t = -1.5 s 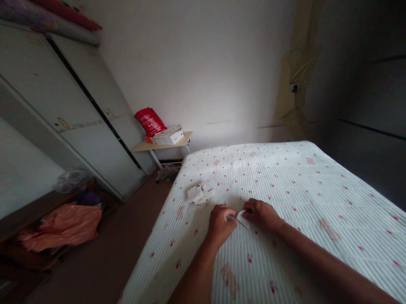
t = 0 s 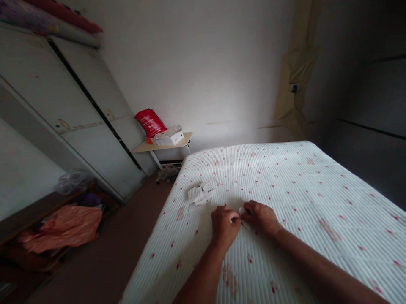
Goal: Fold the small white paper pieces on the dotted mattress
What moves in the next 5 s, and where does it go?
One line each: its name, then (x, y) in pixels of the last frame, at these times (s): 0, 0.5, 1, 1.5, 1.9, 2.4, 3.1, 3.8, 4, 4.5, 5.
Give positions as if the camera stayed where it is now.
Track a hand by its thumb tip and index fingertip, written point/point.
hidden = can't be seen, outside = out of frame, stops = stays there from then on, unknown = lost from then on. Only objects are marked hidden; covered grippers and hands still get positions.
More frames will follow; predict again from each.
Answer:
left hand: (237, 219)/(241, 220) (235, 215)/(238, 214) (237, 214)/(239, 214) (238, 214)/(240, 214) (238, 213)/(241, 213) (234, 222)/(237, 220) (230, 231)/(238, 221) (232, 234)/(243, 220) (232, 235)/(243, 219) (237, 235)/(245, 218) (239, 239)/(244, 220)

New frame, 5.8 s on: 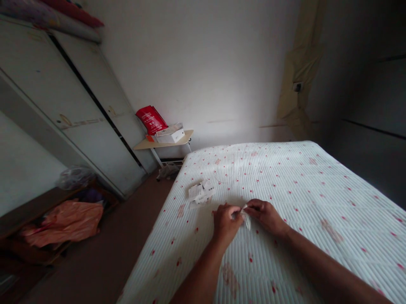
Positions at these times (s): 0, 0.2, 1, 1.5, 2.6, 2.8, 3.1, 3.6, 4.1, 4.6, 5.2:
small white paper piece: (246, 215) (244, 212) (240, 207) (241, 210) (241, 216) (241, 216) (242, 216) (243, 219) (245, 220) (247, 218) (243, 213)
left hand: (241, 215)/(241, 210) (241, 213)/(239, 202) (234, 213)/(238, 200) (237, 216)/(242, 205) (235, 219)/(242, 211) (238, 218)/(243, 211) (238, 217)/(242, 216) (241, 217)/(244, 218) (244, 215)/(243, 216) (241, 219)/(240, 209) (240, 213)/(245, 206)
right hand: (246, 208)/(246, 213) (246, 205)/(245, 210) (245, 208)/(246, 210) (247, 204)/(249, 208) (247, 210)/(246, 216) (245, 212)/(245, 215) (246, 213)/(247, 217) (244, 216)/(244, 219) (246, 212)/(246, 214) (249, 210)/(250, 214) (245, 210)/(247, 214)

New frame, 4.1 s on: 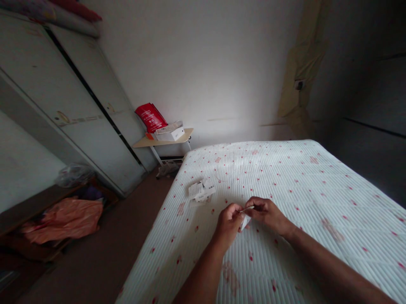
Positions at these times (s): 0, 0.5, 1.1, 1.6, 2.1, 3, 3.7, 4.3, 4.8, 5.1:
left hand: (245, 213)/(244, 214) (242, 218)/(241, 207) (241, 212)/(246, 205) (242, 218)/(245, 198) (242, 218)/(245, 197) (240, 215)/(244, 214) (237, 213)/(240, 216) (241, 211)/(240, 213) (242, 207)/(240, 211) (243, 209)/(243, 214)
right hand: (247, 211)/(247, 212) (250, 209)/(251, 213) (246, 209)/(247, 213) (248, 213)/(243, 214) (252, 216)/(251, 220) (248, 215)/(243, 218) (255, 211)/(252, 216) (252, 204)/(251, 207) (247, 205)/(245, 209) (248, 202)/(248, 209)

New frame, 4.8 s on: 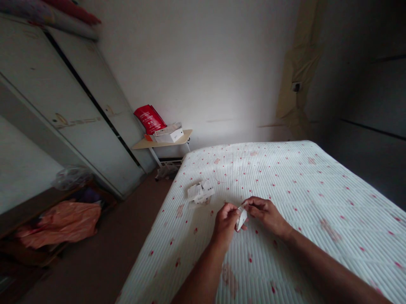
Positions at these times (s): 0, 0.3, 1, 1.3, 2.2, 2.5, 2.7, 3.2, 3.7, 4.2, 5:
small white paper piece: (242, 217) (245, 216) (241, 209) stops
right hand: (246, 206)/(244, 210) (247, 204)/(247, 210) (255, 210)/(250, 212) (251, 217)/(239, 216) (249, 212)/(246, 214) (252, 212)/(246, 213) (249, 213)/(244, 216) stops

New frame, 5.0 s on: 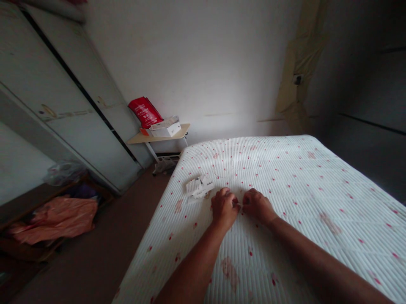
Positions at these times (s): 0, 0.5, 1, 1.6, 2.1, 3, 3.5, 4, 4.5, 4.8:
small white paper piece: (240, 204) (238, 204) (235, 204) (234, 202) (233, 201) (231, 200) (231, 200) (232, 198) (236, 196) (239, 199)
left hand: (238, 207)/(237, 204) (237, 206)/(237, 201) (230, 205)/(234, 201) (229, 205)/(231, 194) (229, 204)/(229, 193) (229, 199)/(227, 193) (228, 199)/(226, 192) (229, 199)/(229, 199) (232, 197)/(234, 198) (236, 200)/(240, 198)
right hand: (248, 206)/(246, 206) (246, 205)/(246, 204) (249, 206)/(246, 206) (242, 206)/(245, 204) (247, 206)/(240, 203) (242, 211)/(236, 207) (242, 211)/(237, 208) (242, 210)/(235, 206) (241, 201)/(240, 199) (243, 200)/(241, 201)

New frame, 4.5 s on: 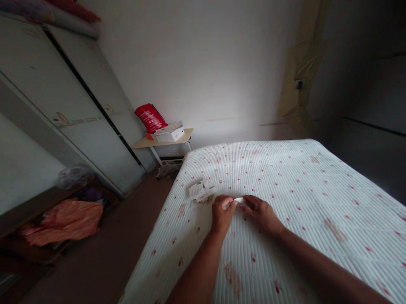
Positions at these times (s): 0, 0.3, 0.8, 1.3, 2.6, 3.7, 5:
small white paper piece: (239, 200) (241, 203) (242, 208) (242, 212) (241, 211) (244, 211) (238, 205)
left hand: (234, 202)/(236, 203) (238, 205)/(242, 203) (244, 214)/(242, 202) (242, 208)/(239, 212) (239, 203)/(235, 211) (241, 205)/(240, 211) (237, 203)/(236, 211)
right hand: (243, 205)/(243, 204) (245, 205)/(243, 206) (246, 208)/(245, 213) (243, 212)/(245, 218) (243, 212)/(247, 219) (244, 208)/(247, 214) (242, 215)/(251, 222)

